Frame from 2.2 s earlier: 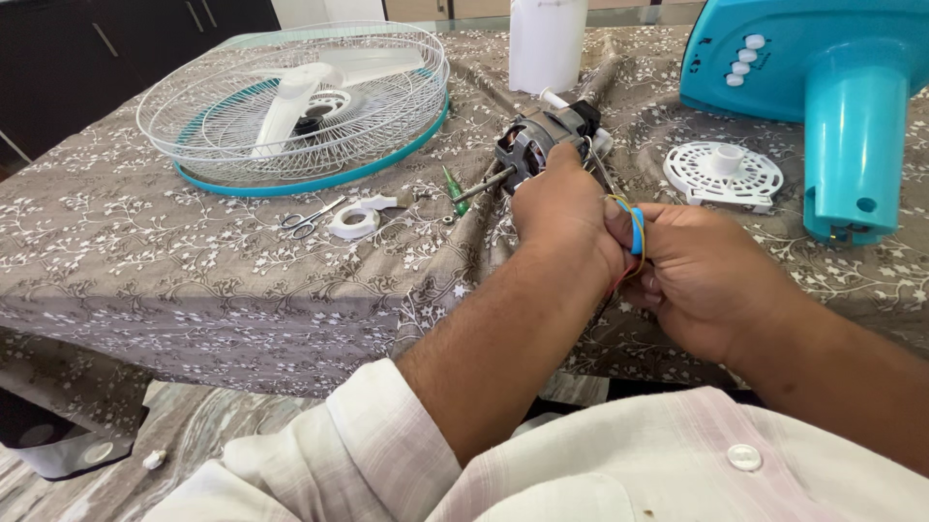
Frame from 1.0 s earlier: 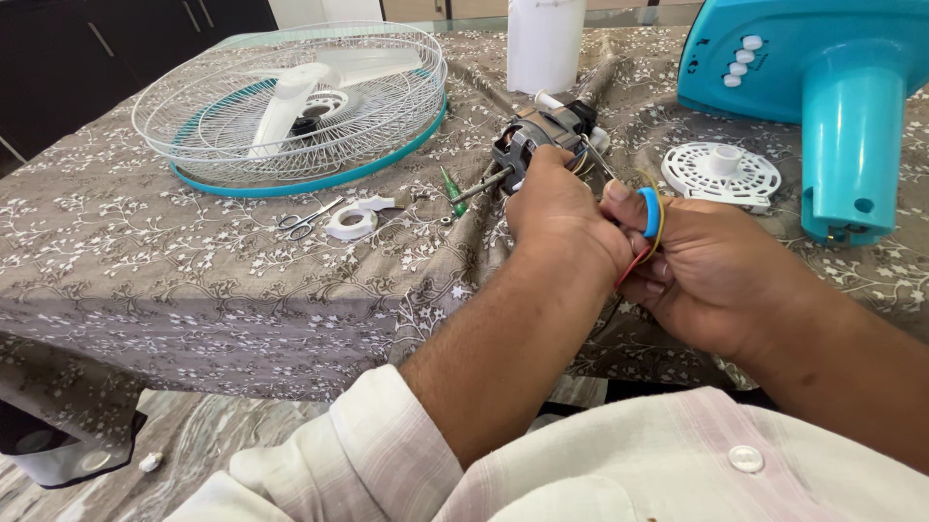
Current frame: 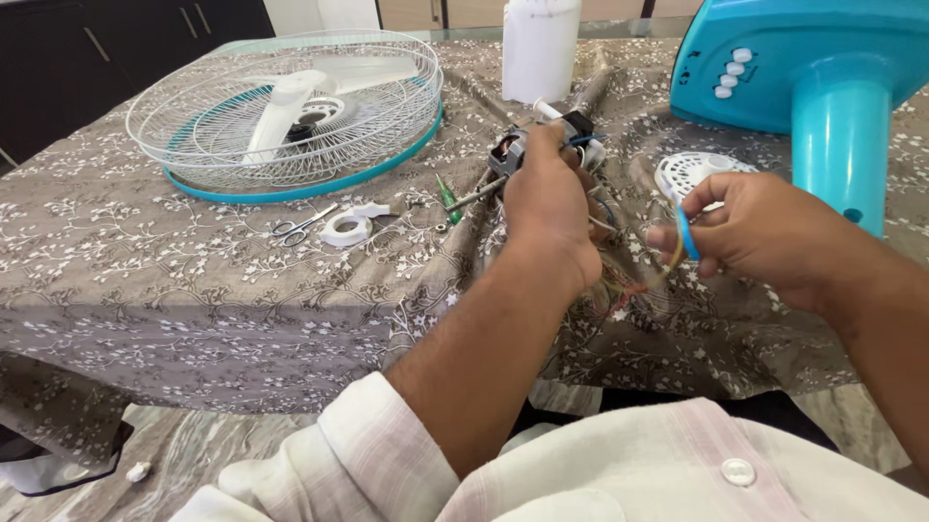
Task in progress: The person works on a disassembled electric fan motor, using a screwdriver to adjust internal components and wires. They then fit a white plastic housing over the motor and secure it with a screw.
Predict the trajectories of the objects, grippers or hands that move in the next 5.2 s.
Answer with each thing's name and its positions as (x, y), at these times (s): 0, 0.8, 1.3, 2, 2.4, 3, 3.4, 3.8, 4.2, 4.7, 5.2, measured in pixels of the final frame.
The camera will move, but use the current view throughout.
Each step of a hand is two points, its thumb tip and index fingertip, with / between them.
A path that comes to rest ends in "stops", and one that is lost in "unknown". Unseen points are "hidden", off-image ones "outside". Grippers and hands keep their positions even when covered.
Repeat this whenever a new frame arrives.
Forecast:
blue-handled scissors: (682, 226) (661, 248) (666, 246) (674, 253) (688, 218) (676, 228) stops
yellow wire: (665, 273) (660, 301) stops
dark blue wire: hidden (614, 161) (616, 159) (595, 223) (590, 214) (582, 202) (595, 213) (603, 224) (585, 208) (585, 210) (594, 213)
left hand: (552, 124)/(576, 153) (597, 139)/(602, 171) (601, 135)/(612, 175) (583, 167)/(592, 193) (595, 183)/(594, 193) (609, 201)/(604, 202) (619, 219)/(618, 211) (631, 230)/(629, 218) (621, 206)/(613, 209) (616, 206)/(605, 208) (621, 219)/(615, 213)
right hand: (642, 235)/(666, 227) (660, 274)/(677, 245) (668, 256)/(670, 250) (694, 264)/(684, 244) (703, 233)/(698, 207) (625, 212)/(640, 186) (638, 204)/(640, 214) (647, 195)/(641, 223) (673, 183)/(657, 179) (630, 213)/(631, 209) (643, 198)/(628, 222)

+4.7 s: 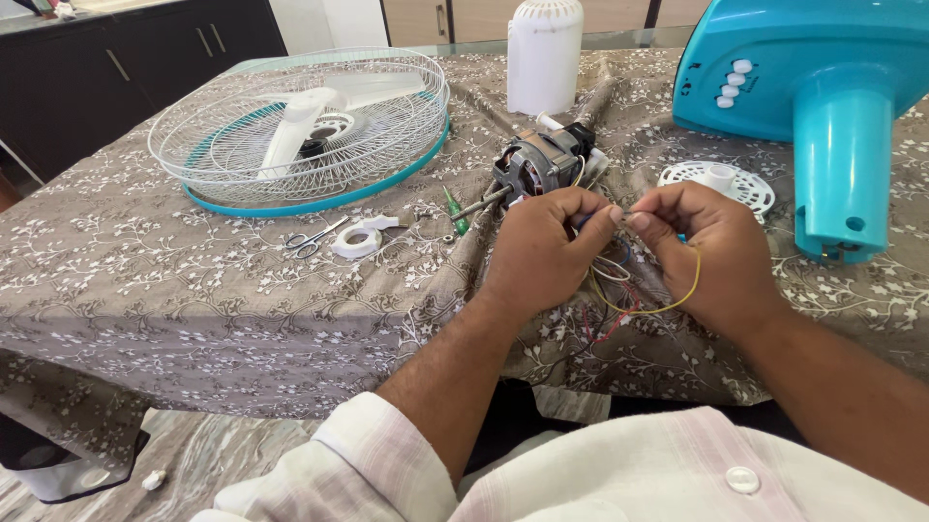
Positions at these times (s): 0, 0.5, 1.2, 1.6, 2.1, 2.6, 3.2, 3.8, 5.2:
dark blue wire: (586, 219) (595, 222) (589, 219) (589, 219) (584, 218) (588, 221) (573, 210) (571, 230) (637, 161)
left hand: (617, 216)/(606, 217) (622, 228)/(616, 222) (614, 222)/(607, 219) (613, 224)/(612, 218) (612, 214)/(605, 215) (618, 219)/(611, 218) (545, 167)/(557, 177) (516, 195)/(515, 164) (500, 169)/(515, 164)
right hand: (631, 221)/(632, 218) (643, 207)/(630, 230) (631, 221)/(632, 216) (637, 216)/(629, 226) (627, 221)/(633, 215) (635, 211)/(635, 215) (630, 213)/(627, 215) (610, 252)/(612, 241) (658, 201)/(652, 204)

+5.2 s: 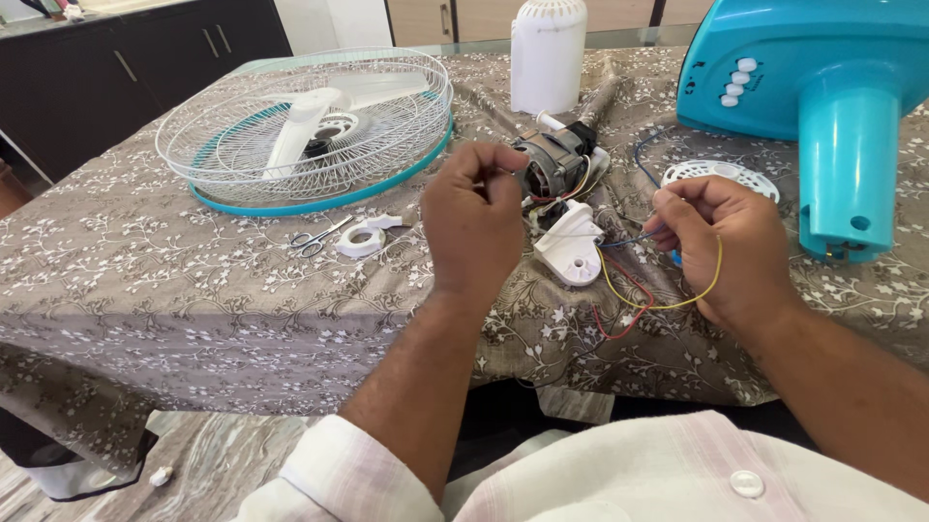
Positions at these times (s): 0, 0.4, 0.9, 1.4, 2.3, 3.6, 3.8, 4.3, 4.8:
yellow wire: (671, 306) (671, 306) (671, 306) (671, 306) (671, 306) (638, 288) (636, 289) (639, 285) (643, 280)
dark blue wire: (640, 160) (670, 157) (631, 178) (611, 191) (572, 215) (572, 215) (572, 215) hidden hidden
left hand: (503, 169)/(517, 163) (555, 216)/(583, 214) (569, 229)/(593, 223) (557, 183)/(554, 174) (491, 166)/(494, 163) (501, 190)/(463, 152) (545, 189)/(526, 171) (665, 210)/(610, 161) (619, 218)/(588, 162)
right hand: (662, 200)/(656, 203) (667, 197)/(667, 190) (648, 213)/(645, 209) (634, 225)/(623, 211) (600, 297)/(589, 269) (657, 208)/(644, 211) (649, 213)/(639, 208) (652, 208)/(638, 195) (650, 213)/(639, 197)

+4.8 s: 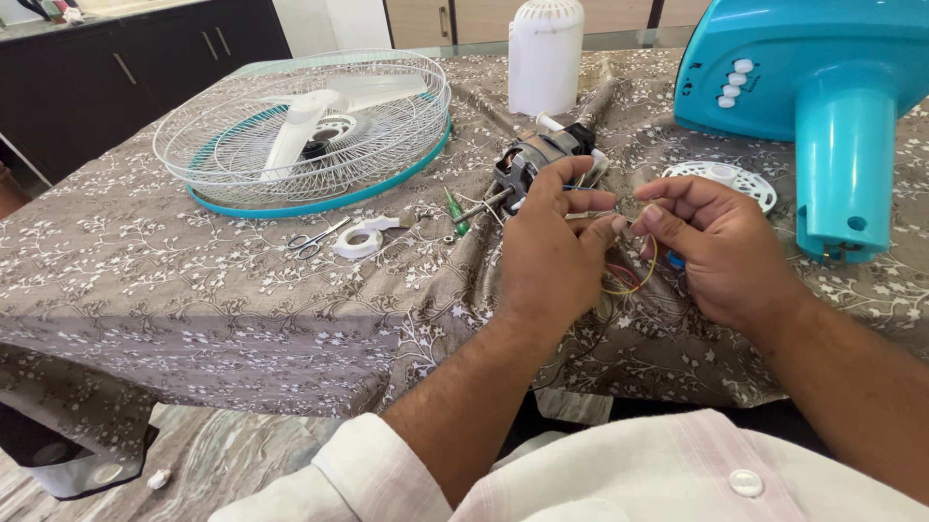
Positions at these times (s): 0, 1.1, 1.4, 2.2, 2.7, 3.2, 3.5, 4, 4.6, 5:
yellow wire: (642, 281) (632, 284) (643, 285) (636, 275) (662, 246) (648, 258) (649, 253) (657, 246) (593, 274) hidden
left hand: (617, 219)/(586, 162) (616, 215)/(597, 192) (633, 231)/(607, 201) (605, 210)/(600, 198) (641, 193)/(641, 194) (608, 203)/(600, 201) (605, 199)/(597, 199) (616, 187)/(617, 186) (625, 202)/(635, 184) (616, 214)/(614, 205)
right hand: (649, 213)/(637, 197) (644, 226)/(630, 216) (643, 224)/(636, 216) (638, 225)/(626, 224) (710, 169)/(607, 214) (655, 200)/(628, 192) (696, 200)/(640, 242) (702, 199)/(627, 249) (686, 202)/(652, 237) (682, 204)/(644, 223)

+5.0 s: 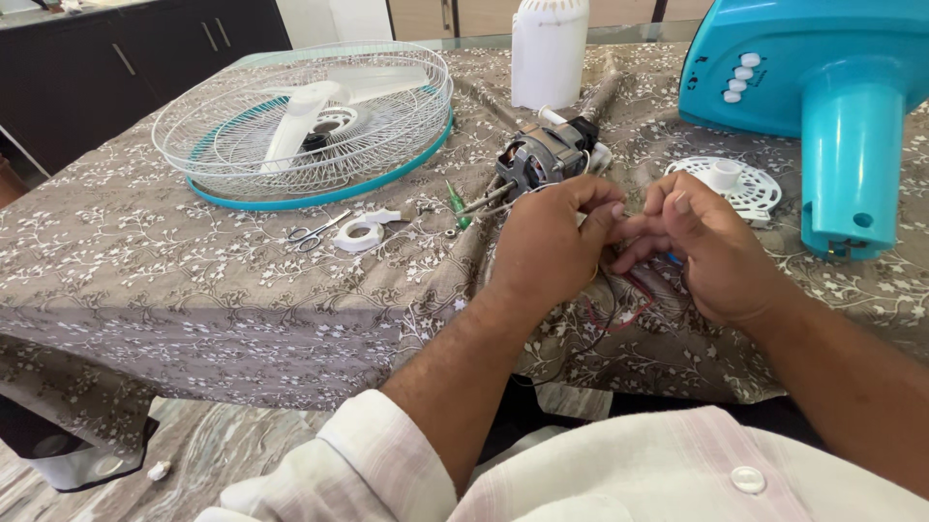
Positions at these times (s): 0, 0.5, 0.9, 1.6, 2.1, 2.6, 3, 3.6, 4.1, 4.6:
blue-handled scissors: (672, 255) (672, 255) (670, 234) (654, 232) (704, 194) (652, 230) (631, 239) (632, 245) (635, 243) (687, 203)
left hand: (619, 206)/(617, 197) (618, 214)/(620, 201) (620, 214)/(618, 200) (610, 231)/(604, 225) (608, 225)/(604, 223) (610, 225)/(601, 224) (610, 215)/(595, 219) (608, 220)/(595, 220) (606, 216)/(593, 214) (609, 202)/(598, 201)
right hand: (686, 196)/(647, 216) (686, 194)/(717, 186) (688, 255)/(694, 224) (664, 251)/(654, 222) (668, 217)/(675, 197) (629, 268)/(637, 238) (616, 282)/(626, 253) (615, 277)/(621, 252) (619, 273)/(623, 257) (676, 213)/(658, 220)

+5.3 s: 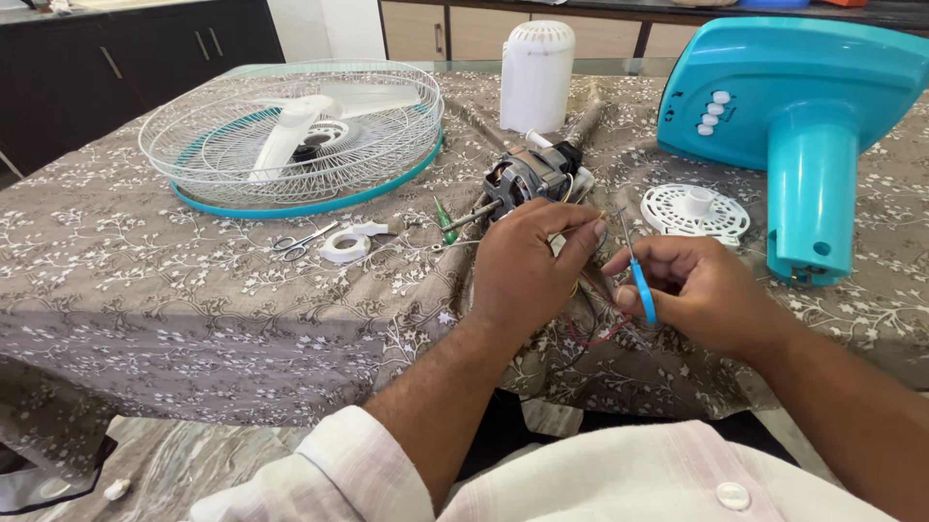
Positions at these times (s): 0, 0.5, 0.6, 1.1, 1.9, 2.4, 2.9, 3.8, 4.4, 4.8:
blue-handled scissors: (634, 265) (630, 271) (630, 272) (631, 273) (630, 274) (636, 264) (676, 226) (701, 215) (701, 210) (649, 241)
yellow wire: (599, 219) (599, 227) (599, 228) (587, 229) (585, 237) (573, 222) (608, 252) (631, 250) (592, 207) (591, 197)
left hand: (599, 227)/(594, 215) (603, 236)/(601, 225) (601, 237)/(600, 223) (603, 232)/(598, 219) (601, 242)/(601, 233) (592, 225)/(587, 214) (625, 266)/(618, 253) (621, 259)/(620, 250) (570, 215)/(569, 212) (558, 210)/(557, 206)
right hand: (621, 297)/(611, 275) (615, 304)/(610, 286) (617, 304)/(613, 287) (620, 302)/(615, 291) (614, 306)/(618, 296) (620, 294)/(620, 287) (657, 246)/(647, 239) (679, 234)/(674, 223) (683, 207)/(657, 216) (629, 250)/(608, 247)

